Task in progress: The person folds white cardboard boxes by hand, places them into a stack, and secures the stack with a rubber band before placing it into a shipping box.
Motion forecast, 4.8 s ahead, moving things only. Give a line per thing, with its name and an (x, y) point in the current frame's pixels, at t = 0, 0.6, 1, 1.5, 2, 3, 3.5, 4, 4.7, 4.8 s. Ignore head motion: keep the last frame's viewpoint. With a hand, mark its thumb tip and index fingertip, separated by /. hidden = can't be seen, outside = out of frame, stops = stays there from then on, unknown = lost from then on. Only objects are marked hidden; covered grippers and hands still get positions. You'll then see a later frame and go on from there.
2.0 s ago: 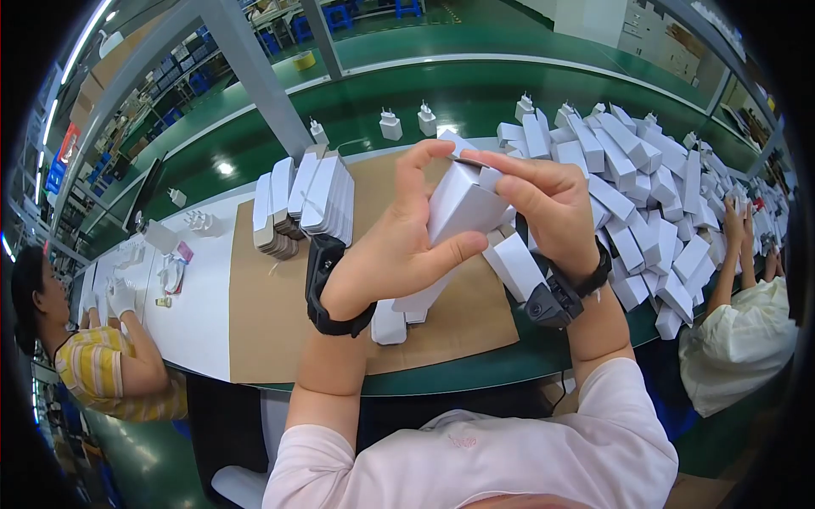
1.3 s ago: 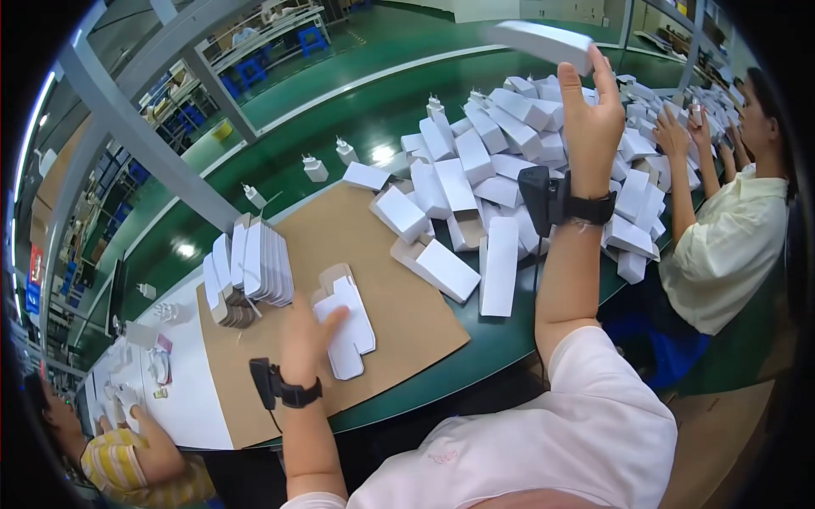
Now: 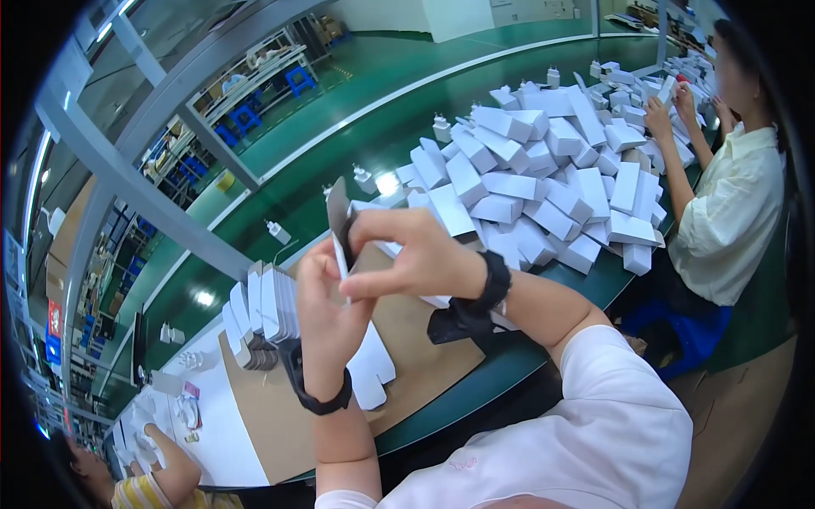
white cardboard box: (343, 235) (348, 298) (344, 305) (344, 312) (590, 74) hidden hidden hidden hidden hidden
white cardboard box: (372, 356) hidden hidden hidden (358, 337) (332, 274) (333, 291) (371, 255) (356, 300) (360, 303)
left hand: (373, 277)/(339, 280) (357, 272)/(325, 240) (378, 296)/(313, 233) (349, 289)/(328, 247) (373, 352)/(329, 324) (318, 275)/(315, 280) (326, 288)/(299, 254) (345, 296)/(295, 254) (372, 290)/(327, 240) (369, 290)/(332, 241)
right hand: (349, 285)/(360, 251) (357, 247)/(352, 246) (366, 256)/(341, 243) (368, 249)/(349, 222) (484, 105)/(504, 72) (328, 287)/(333, 241) (350, 288)/(364, 254) (377, 253)/(380, 211) (357, 252)/(359, 248) (364, 246)/(369, 256)

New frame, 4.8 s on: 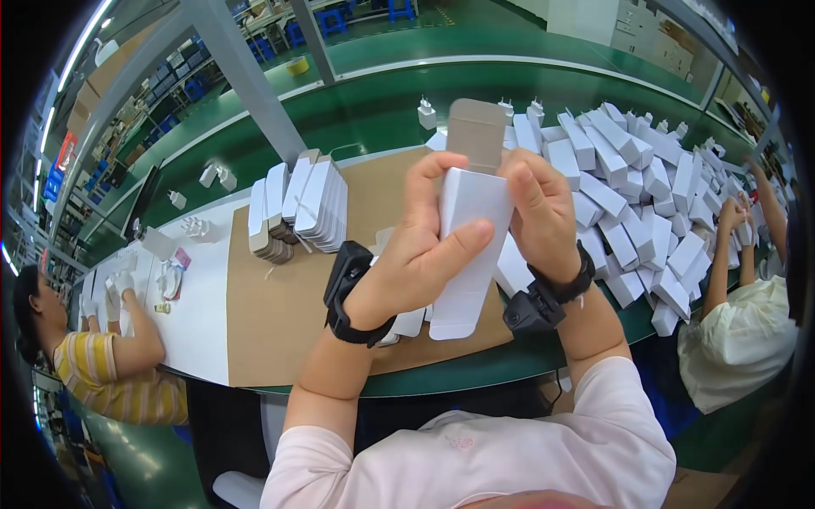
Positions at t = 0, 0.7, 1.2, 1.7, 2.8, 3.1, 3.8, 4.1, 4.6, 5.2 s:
white cardboard box: (469, 235) (446, 241) (485, 198) (711, 169) hidden hidden hidden hidden hidden hidden
white cardboard box: (424, 285) (424, 285) (424, 285) (424, 267) (395, 266) (487, 178) (490, 182) (470, 216) (462, 235) (464, 224)
left hand: (486, 226)/(457, 157) (467, 253)/(440, 160) (429, 224)/(401, 168) (402, 286)/(375, 244) (382, 276)/(363, 274) (456, 205)/(431, 209) (509, 203)/(462, 140) (483, 192)/(456, 144) (486, 213)/(446, 143) (451, 201)/(414, 151)
right hand: (511, 178)/(498, 191) (498, 187)/(474, 162) (515, 170)/(515, 119) (654, 114)/(666, 103) (545, 155)/(547, 130) (494, 187)/(489, 140) (488, 180)/(520, 146) (502, 164)/(485, 153) (514, 170)/(490, 156) (498, 175)/(488, 133)

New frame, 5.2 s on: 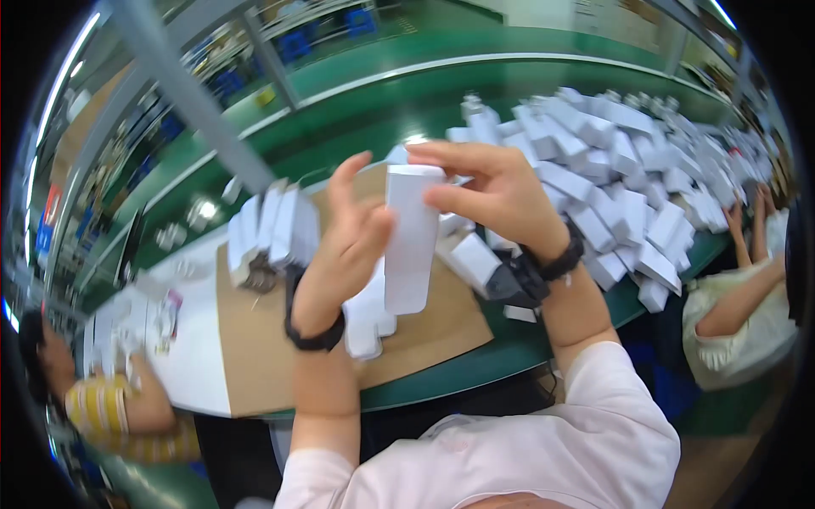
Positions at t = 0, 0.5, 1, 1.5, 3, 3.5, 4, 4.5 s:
white cardboard box: (410, 237) (689, 146) hidden hidden hidden hidden hidden hidden
white cardboard box: hidden (376, 288) (378, 248) (422, 181) (386, 261) (588, 81) hidden hidden
white cardboard box: hidden hidden hidden hidden hidden (369, 286) (360, 285) (392, 188)
left hand: (402, 214)/(365, 171) (385, 302)/(349, 267) (385, 247)/(364, 226) (449, 221)/(411, 156) (414, 263)/(363, 189) (372, 304)/(335, 261) (368, 304)/(341, 273) (409, 213)/(390, 203)
right hand: (443, 182)/(429, 143) (607, 93)/(621, 78) (443, 195)/(432, 163) (430, 195)/(453, 182) (419, 223)/(405, 218) (604, 93)/(625, 77) (528, 108)/(535, 89) (405, 216)/(397, 165)

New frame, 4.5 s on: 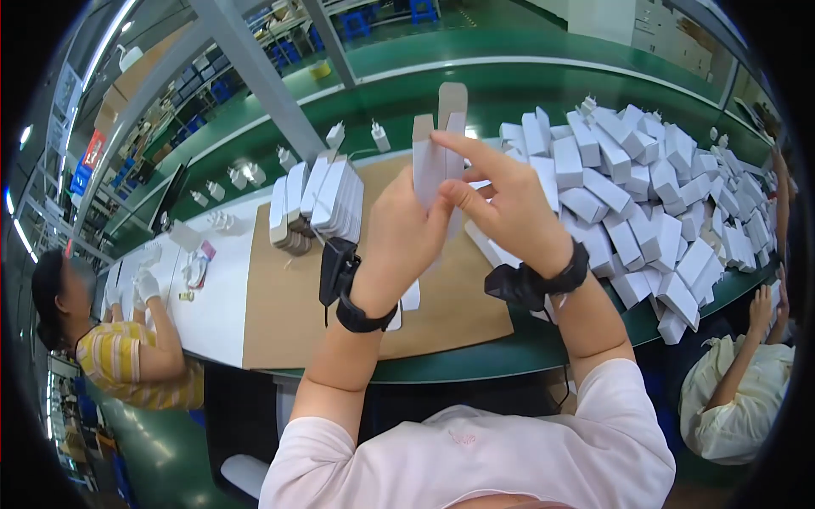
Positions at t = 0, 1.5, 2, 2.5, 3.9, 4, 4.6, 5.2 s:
white cardboard box: (438, 165) (458, 208) (438, 217) (423, 216) hidden hidden hidden hidden
white cardboard box: (405, 300) (405, 300) (405, 300) (405, 300) (400, 257) (397, 259) (397, 244) (432, 164)
left hand: (451, 192)/(434, 181) (480, 203)/(450, 140) (454, 209)/(423, 128) (451, 218)/(418, 133) (417, 269)/(385, 236) (417, 269)/(384, 238) (411, 263)/(370, 223) (446, 194)/(438, 185)
right hand: (447, 192)/(446, 144) (494, 172)/(481, 153) (483, 200)/(473, 144) (470, 195)/(445, 163) (568, 115)/(572, 90) (552, 123)/(556, 99) (515, 136)/(515, 112) (434, 189)/(437, 148)

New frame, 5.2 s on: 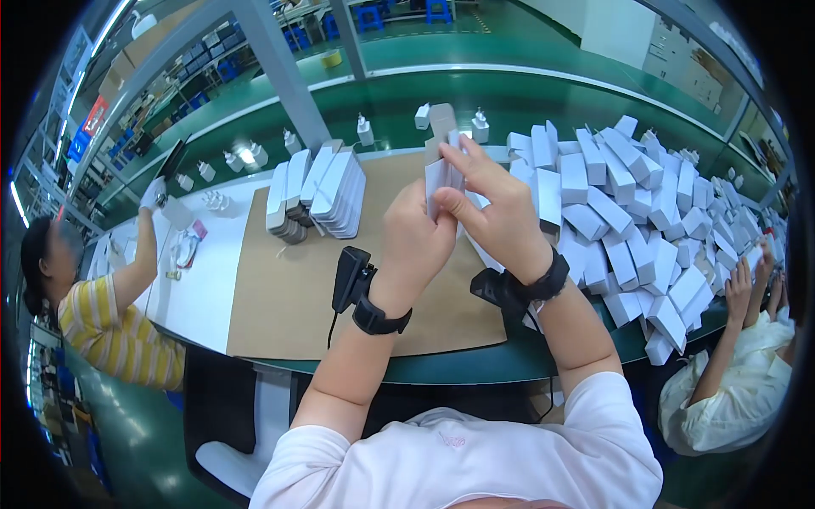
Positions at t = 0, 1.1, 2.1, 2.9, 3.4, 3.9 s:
white cardboard box: (443, 165) (426, 230) (416, 248) hidden hidden hidden
left hand: (452, 197)/(444, 187) (462, 249)/(414, 191) (437, 266)/(410, 189) (373, 194)/(371, 195) (374, 191)/(367, 187) (277, 186)/(273, 188)
right hand: (443, 190)/(449, 150) (429, 206)/(433, 200) (437, 219)/(420, 202) (638, 126)/(659, 116) (637, 115)/(635, 125) (665, 171)/(663, 149)

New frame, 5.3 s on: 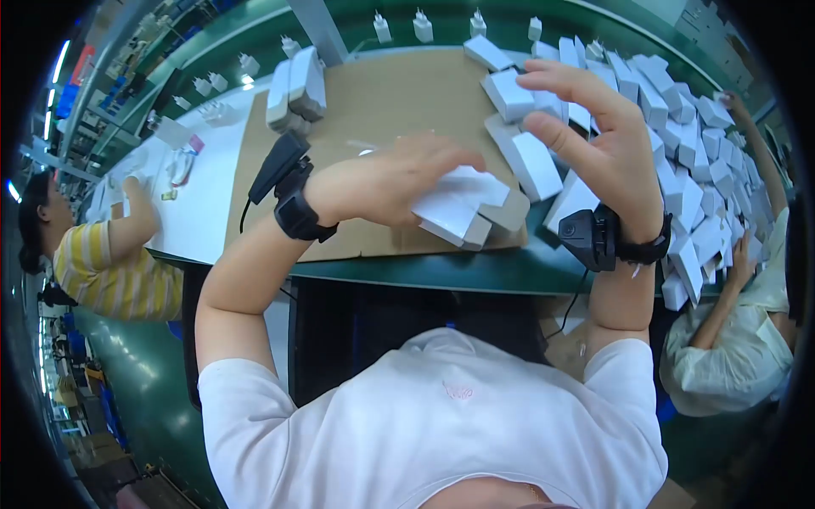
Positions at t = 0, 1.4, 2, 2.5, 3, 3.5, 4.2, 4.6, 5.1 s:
bundle of flat box blanks: (452, 204) (425, 199) (423, 197) (440, 210) (448, 210) (464, 208) (486, 217) (486, 217) (467, 184)
thin white binding band: hidden (405, 179) (381, 174) (444, 223) (439, 219) (485, 231) (529, 264) (513, 260) (495, 210)
left hand: (420, 210)/(476, 154) (397, 164)/(384, 155) (333, 163)/(326, 158) (435, 188)/(459, 132) (423, 231)/(474, 175) (426, 219)/(468, 171) (447, 230)/(478, 170) (451, 256)/(487, 164) (429, 211)/(460, 136)
right hand: (537, 124)/(532, 85) (452, 247)/(446, 207) (449, 240)/(441, 211) (500, 216)/(484, 202) (459, 225)/(462, 213) (535, 240)/(531, 244) (565, 280)/(565, 280) (508, 267)/(518, 259) (495, 230)/(514, 224)

